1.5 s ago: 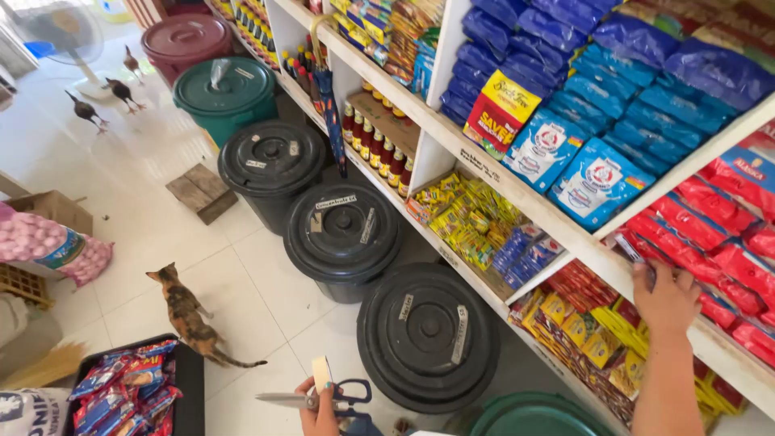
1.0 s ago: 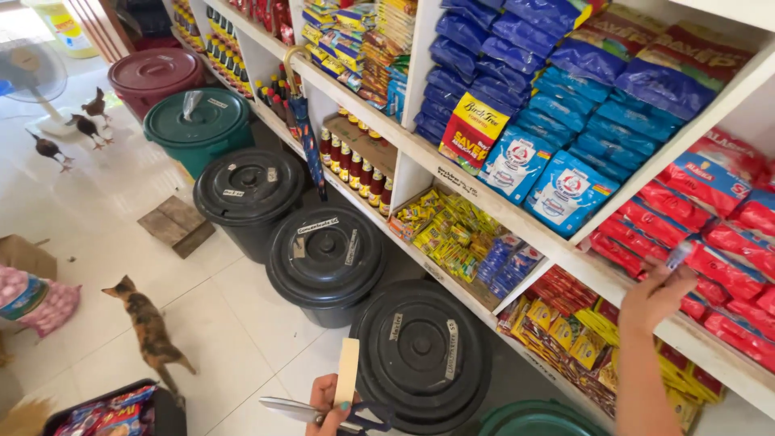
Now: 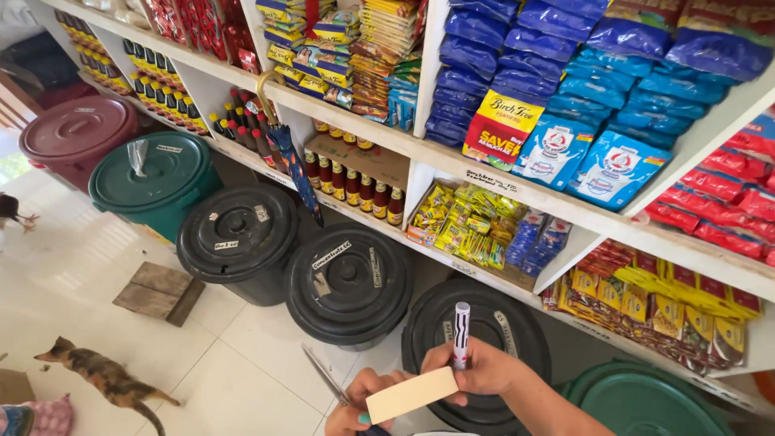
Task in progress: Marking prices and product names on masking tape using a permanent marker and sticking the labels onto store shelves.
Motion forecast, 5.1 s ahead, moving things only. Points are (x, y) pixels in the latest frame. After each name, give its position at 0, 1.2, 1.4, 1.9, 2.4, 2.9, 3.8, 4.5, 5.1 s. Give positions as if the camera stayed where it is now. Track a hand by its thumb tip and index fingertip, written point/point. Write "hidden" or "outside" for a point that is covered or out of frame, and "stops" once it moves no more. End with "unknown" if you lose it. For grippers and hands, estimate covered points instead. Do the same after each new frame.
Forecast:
white permanent marker: (461, 339) (376, 209) (377, 199) (389, 150) (381, 167) (371, 142) (377, 166) (380, 165) (364, 164)
roll of masking tape: (412, 395) (350, 224) (355, 215) (354, 224) (370, 228) (358, 214) (314, 190) stops
dark-handled scissors: (339, 390) hidden hidden hidden (346, 206) (330, 195) (280, 217) (284, 214) (295, 211)
black marker cap: hidden hidden hidden (357, 172) (356, 193) (342, 176) (279, 189) (282, 187) (291, 185)
left hand: (361, 415)/(376, 409) (350, 229)/(356, 203) (363, 219)/(357, 195) (338, 195)/(346, 183) (359, 198)/(357, 206) (350, 183)/(353, 185) (287, 187)/(295, 197) (292, 185)/(296, 193) (298, 183)/(294, 189)
right hand: (462, 379)/(432, 383) (360, 223)/(375, 218) (362, 204)/(377, 207) (366, 156)/(365, 169) (363, 174)/(364, 192) (350, 144)/(352, 172) (336, 184)/(347, 174) (335, 184)/(344, 175) (319, 174)/(336, 175)

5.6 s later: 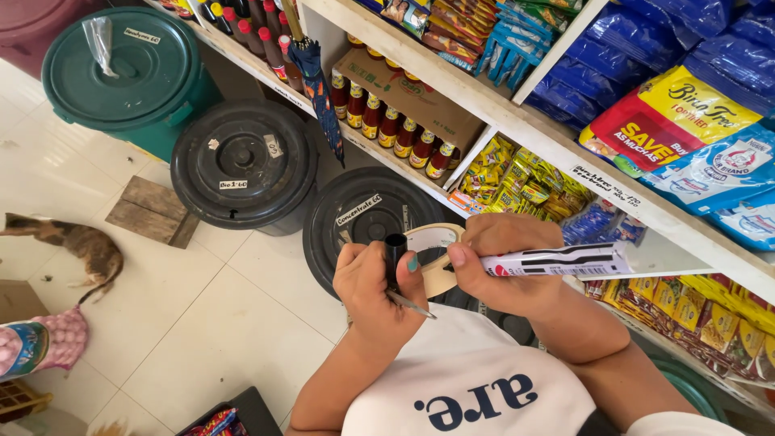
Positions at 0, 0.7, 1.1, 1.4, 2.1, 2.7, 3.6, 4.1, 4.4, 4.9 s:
white permanent marker: (542, 263) (540, 259) (544, 266) (545, 258) (561, 258) (555, 276) (568, 270) (574, 277) (578, 287) (585, 275)
roll of masking tape: (431, 258) (428, 259) (429, 259) (430, 260) (434, 268) (431, 267) (434, 272) (436, 273) stops
dark-handled scissors: (407, 302) (407, 302) (406, 303) (401, 303) (380, 305) (378, 309) (372, 312) (370, 314) (369, 316) (365, 320)
black marker cap: (396, 248) (394, 249) (392, 250) (390, 250) (380, 251) (378, 254) (374, 257) (374, 259) (372, 260) (368, 263)
left hand: (412, 249)/(399, 265) (410, 249)/(399, 258) (408, 251)/(396, 266) (406, 252)/(393, 260) (398, 256)/(400, 270) (394, 257)/(398, 270) (389, 262)/(395, 274) (386, 267)/(396, 277) (385, 270)/(396, 274) (380, 275)/(393, 283)
right hand: (451, 250)/(481, 258) (452, 248)/(483, 260) (453, 246)/(483, 259) (458, 246)/(486, 260) (467, 248)/(501, 264) (453, 258)/(487, 269) (471, 254)/(501, 262) (476, 258)/(502, 265) (477, 262)/(502, 271) (481, 261)/(512, 267)

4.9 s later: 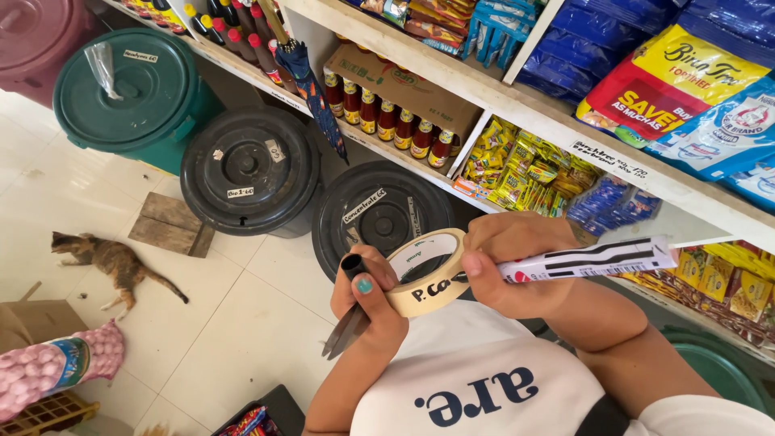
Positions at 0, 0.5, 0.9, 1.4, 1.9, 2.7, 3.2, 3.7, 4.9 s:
white permanent marker: (569, 263) (562, 268) (573, 279) (572, 258) (571, 282) (573, 261) (570, 275) (571, 265) (569, 266)
dark-handled scissors: (354, 322) (354, 322) (350, 328) (344, 328) (342, 330) (341, 328) (339, 328) (339, 319) (339, 317)
black marker cap: (352, 265) (353, 266) (348, 273) (345, 274) stops
left hand: (364, 277)/(382, 282) (364, 280)/(384, 283) (358, 283)/(378, 286) (352, 289)/(376, 287) (346, 295)/(373, 289) (344, 293)/(370, 290) (342, 290)/(370, 291) stops
right hand: (463, 255)/(494, 259) (458, 258)/(482, 265) (463, 254)/(488, 263) (464, 254)/(496, 258) (461, 269)/(490, 280) (472, 260)/(501, 266) (463, 265)/(490, 274) (467, 268)/(496, 271) (466, 257)/(495, 266)

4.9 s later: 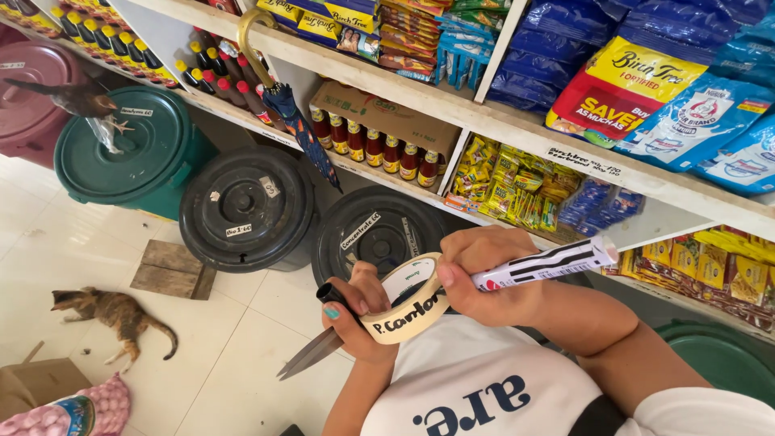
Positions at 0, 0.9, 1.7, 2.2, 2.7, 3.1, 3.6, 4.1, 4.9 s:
white permanent marker: (533, 268) (527, 233) (528, 246) (518, 254) (512, 263) (513, 264) (528, 253) (520, 262) (521, 266)
roll of masking tape: (404, 298) (409, 273) (413, 278) (410, 280) stops
dark-handled scissors: (331, 338) (336, 298) (350, 330) (351, 335) (349, 333) (349, 331) (346, 329) stops
black marker cap: (331, 297) (339, 263) (344, 290) (343, 295) (343, 293) (343, 289) (341, 289) stops
left hand: (328, 307)/(359, 308) (338, 271)/(365, 268) (350, 303)/(374, 286) (349, 307)/(372, 292) (348, 303)/(372, 291) (350, 297)/(373, 288) (347, 297)/(371, 290) (346, 296)/(370, 291) (341, 302)/(367, 293)
right hand: (440, 269)/(467, 274) (462, 229)/(471, 215) (443, 266)/(470, 268) (435, 260)/(469, 269) (427, 267)/(464, 273) (432, 263)/(467, 274) (443, 256)/(473, 263) (435, 261)/(466, 268) (436, 258)/(465, 267)

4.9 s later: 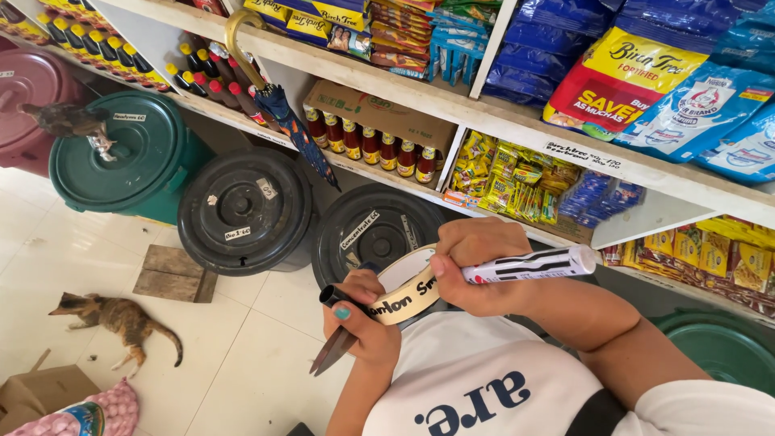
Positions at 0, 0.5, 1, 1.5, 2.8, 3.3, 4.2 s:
white permanent marker: (518, 266) (521, 257) (519, 275) (536, 233) (532, 244) (538, 261) (531, 243)
dark-handled scissors: (341, 337) (341, 341) (336, 343) (331, 350) (332, 355) (330, 355) (327, 349)
black marker cap: (335, 298) (335, 301) (331, 303) (325, 310) (326, 315) (324, 314) (323, 308)
left hand: (339, 307)/(365, 296) (341, 309)/(365, 301) (336, 308)/(361, 301) (329, 317)/(358, 308) (328, 323)/(356, 311) (325, 322)/(354, 309) (321, 318)/(352, 307)
right hand: (433, 261)/(462, 269) (433, 261)/(462, 269) (432, 271)/(459, 278) (456, 258)/(479, 259) (449, 255)/(475, 256) (451, 265)/(476, 271) (450, 254)/(473, 255)

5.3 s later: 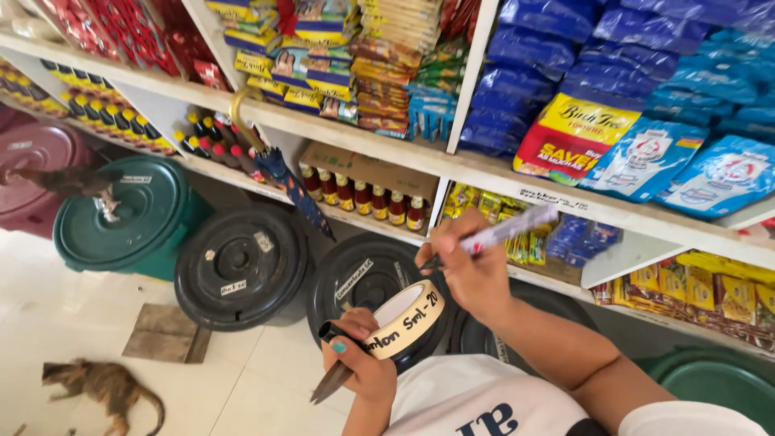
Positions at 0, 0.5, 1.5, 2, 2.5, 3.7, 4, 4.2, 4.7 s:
white permanent marker: (494, 236) (487, 210) (507, 301) (502, 310) (500, 305) (533, 297) (517, 295) (516, 302) (527, 294)
roll of masking tape: (403, 320) (427, 294) (410, 309) (407, 311) (406, 313) (412, 318) stops
dark-handled scissors: (340, 369) (364, 330) (374, 348) (374, 348) (371, 348) (366, 353) (367, 356) stops
black marker cap: (332, 333) (371, 293) (370, 304) (369, 305) (367, 306) (365, 312) stops
left hand: (337, 340)/(361, 333) (378, 299)/(396, 303) (384, 305)/(377, 323) (384, 307)/(378, 325) (381, 307)/(379, 326) (377, 315)/(384, 326) (377, 316)/(386, 329) stops
right hand: (445, 244)/(452, 245) (462, 198)/(458, 217) (426, 307)/(454, 310) (422, 310)/(452, 315) (423, 311)/(452, 316) (450, 306)/(472, 309) (437, 304)/(464, 307) (434, 305)/(463, 311) (449, 307)/(469, 309)

